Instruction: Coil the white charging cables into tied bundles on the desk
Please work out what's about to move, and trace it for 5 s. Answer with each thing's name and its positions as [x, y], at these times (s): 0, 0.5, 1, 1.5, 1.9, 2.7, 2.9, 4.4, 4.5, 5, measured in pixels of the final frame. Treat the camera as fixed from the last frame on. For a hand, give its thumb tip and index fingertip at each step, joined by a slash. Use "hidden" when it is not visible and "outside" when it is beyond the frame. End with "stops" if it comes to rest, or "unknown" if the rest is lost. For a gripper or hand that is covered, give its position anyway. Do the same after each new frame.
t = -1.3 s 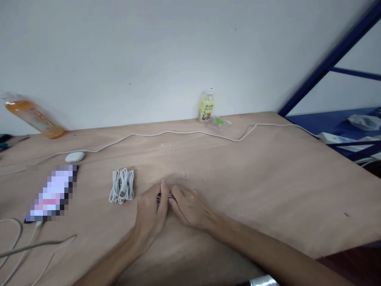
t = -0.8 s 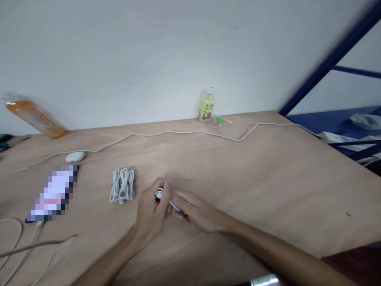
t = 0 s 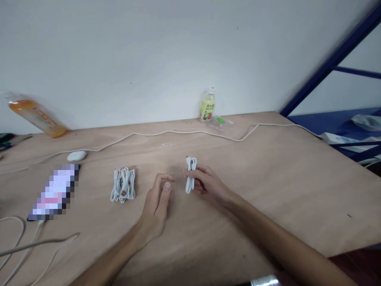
coiled white charging cable: [190, 174] [199, 170] [183, 182] [182, 178] [183, 178] [188, 179] [184, 184] [184, 199] stops
left hand: [169, 182]/[173, 184] [176, 184]/[176, 186] [188, 189]/[182, 203] [184, 189]/[181, 200] [186, 187]/[182, 201] [184, 184]/[186, 182] [184, 182]/[188, 197] [189, 187]/[186, 210] [187, 186]/[184, 210] [186, 188]/[179, 211]
right hand: [182, 172]/[191, 179] [191, 168]/[196, 174] [176, 183]/[179, 184] [173, 181]/[180, 186] [176, 175]/[183, 182] [182, 176]/[188, 183] [178, 185]/[183, 188] [186, 181]/[189, 197] [187, 180]/[190, 197] [184, 185]/[188, 201]

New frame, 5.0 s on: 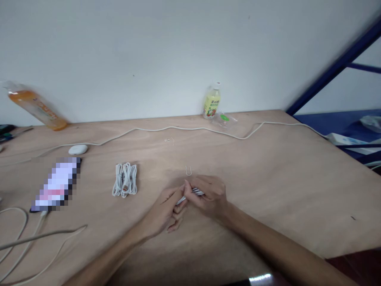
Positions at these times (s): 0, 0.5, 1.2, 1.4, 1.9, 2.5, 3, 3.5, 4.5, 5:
coiled white charging cable: [188, 195] [192, 188] [191, 191] [190, 190] [187, 192] [189, 196] [188, 194] [188, 190] [168, 168] [165, 167]
white twist tie: [189, 171] [189, 171] [189, 171] [189, 171] [189, 171] [189, 171] [189, 171] [189, 171] [190, 169] [179, 169]
left hand: [189, 185]/[180, 208] [186, 190]/[186, 201] [188, 190]/[186, 207] [189, 187]/[180, 205] [190, 187]/[187, 202] [191, 190]/[188, 207] [192, 187]/[185, 203] [192, 186]/[186, 199] [171, 165]/[166, 182] [167, 167]/[167, 180]
right hand: [186, 181]/[190, 198] [188, 178]/[190, 193] [191, 180]/[189, 188] [189, 183]/[188, 185] [186, 177]/[191, 191] [188, 181]/[194, 193] [186, 177]/[192, 188] [186, 175]/[191, 186] [189, 172]/[189, 174] [182, 171]/[182, 173]

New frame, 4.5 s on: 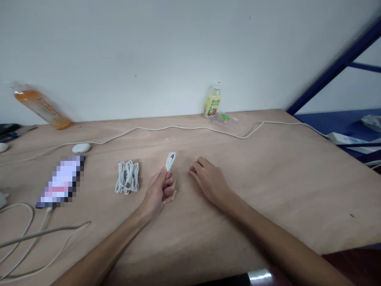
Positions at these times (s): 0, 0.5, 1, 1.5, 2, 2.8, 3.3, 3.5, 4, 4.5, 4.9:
coiled white charging cable: [169, 166] [166, 165] [169, 166] [172, 167] [170, 166] [167, 164] [167, 164] [167, 164] [171, 166] [177, 169] [180, 171]
white twist tie: [190, 168] [179, 167] [177, 174] [178, 179] [176, 174] stops
left hand: [172, 163]/[167, 180] [168, 165]/[168, 178] [169, 166]/[170, 179] [171, 166]/[171, 182] [169, 165]/[173, 177] [166, 165]/[174, 171] [166, 165]/[174, 171] [165, 164]/[174, 171] [170, 167]/[172, 182] [174, 169]/[174, 186] [177, 172]/[178, 189]
right hand: [190, 171]/[189, 173] [182, 169]/[182, 172] [179, 174]/[180, 177] [176, 177]/[177, 179] [179, 175]/[181, 179] [184, 179]/[184, 183] [183, 177]/[183, 182] [184, 177]/[182, 182] [180, 179]/[178, 183] [180, 178]/[177, 182] [182, 175]/[178, 179]

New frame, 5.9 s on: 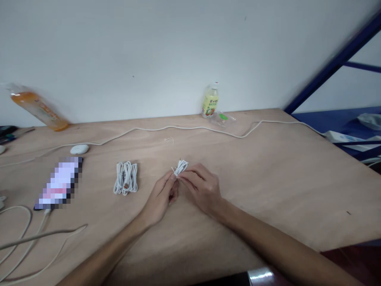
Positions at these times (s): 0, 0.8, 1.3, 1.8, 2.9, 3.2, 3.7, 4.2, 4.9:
coiled white charging cable: [179, 172] [179, 174] [178, 175] [178, 180] [180, 171] [180, 175] [179, 177] stops
left hand: [180, 172]/[178, 186] [180, 174]/[178, 188] [179, 174]/[166, 192] [180, 177]/[170, 195] [181, 175]/[181, 171] [182, 178]/[183, 172] [184, 178]/[183, 173] [184, 176]/[181, 172] [186, 179]/[180, 178]
right hand: [182, 175]/[176, 178] [178, 178]/[183, 183] [176, 179]/[166, 171] [175, 180]/[179, 185] [178, 176]/[179, 176] [177, 176]/[180, 178] [177, 176]/[183, 180] [177, 174]/[182, 179] [178, 177]/[183, 182]

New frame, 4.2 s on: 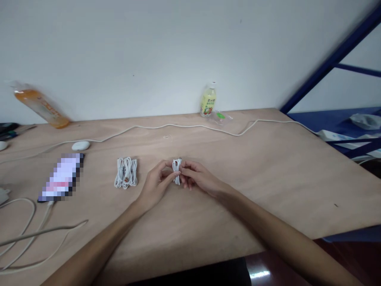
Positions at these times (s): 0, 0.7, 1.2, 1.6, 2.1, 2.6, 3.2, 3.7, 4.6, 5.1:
left hand: [181, 171]/[179, 168] [183, 175]/[178, 174] [182, 174]/[182, 160] [181, 172]/[179, 161] [180, 171]/[178, 161] [183, 170]/[178, 161] [185, 172]/[184, 166] [184, 173]/[181, 159] [173, 173]/[182, 162] [176, 179]/[186, 176]
right hand: [174, 169]/[179, 175] [176, 172]/[180, 177] [176, 173]/[180, 178] [176, 172]/[181, 177] [176, 166]/[181, 176] [176, 168]/[182, 179] [178, 170]/[183, 179] [178, 168]/[185, 178] [180, 162]/[188, 173] [177, 167]/[185, 177]

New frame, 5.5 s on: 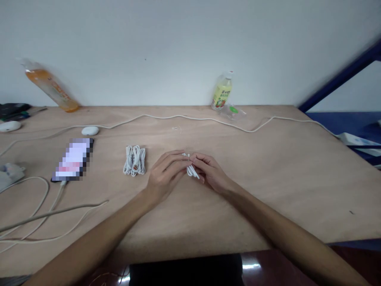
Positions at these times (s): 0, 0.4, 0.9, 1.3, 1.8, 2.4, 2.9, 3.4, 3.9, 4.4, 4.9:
coiled white charging cable: [190, 166] [186, 162] [189, 161] [189, 160] [189, 166] [193, 164] [187, 159] [187, 159] [185, 160] [186, 163] [187, 163]
left hand: [185, 168]/[194, 166] [190, 159]/[183, 151] [185, 166]/[192, 159] [190, 166]/[193, 163] [189, 160]/[190, 157] [187, 167]/[193, 163] [188, 161]/[191, 161] [188, 161]/[190, 161] [188, 159]/[190, 159] [189, 161]/[192, 164] [191, 162]/[195, 163]

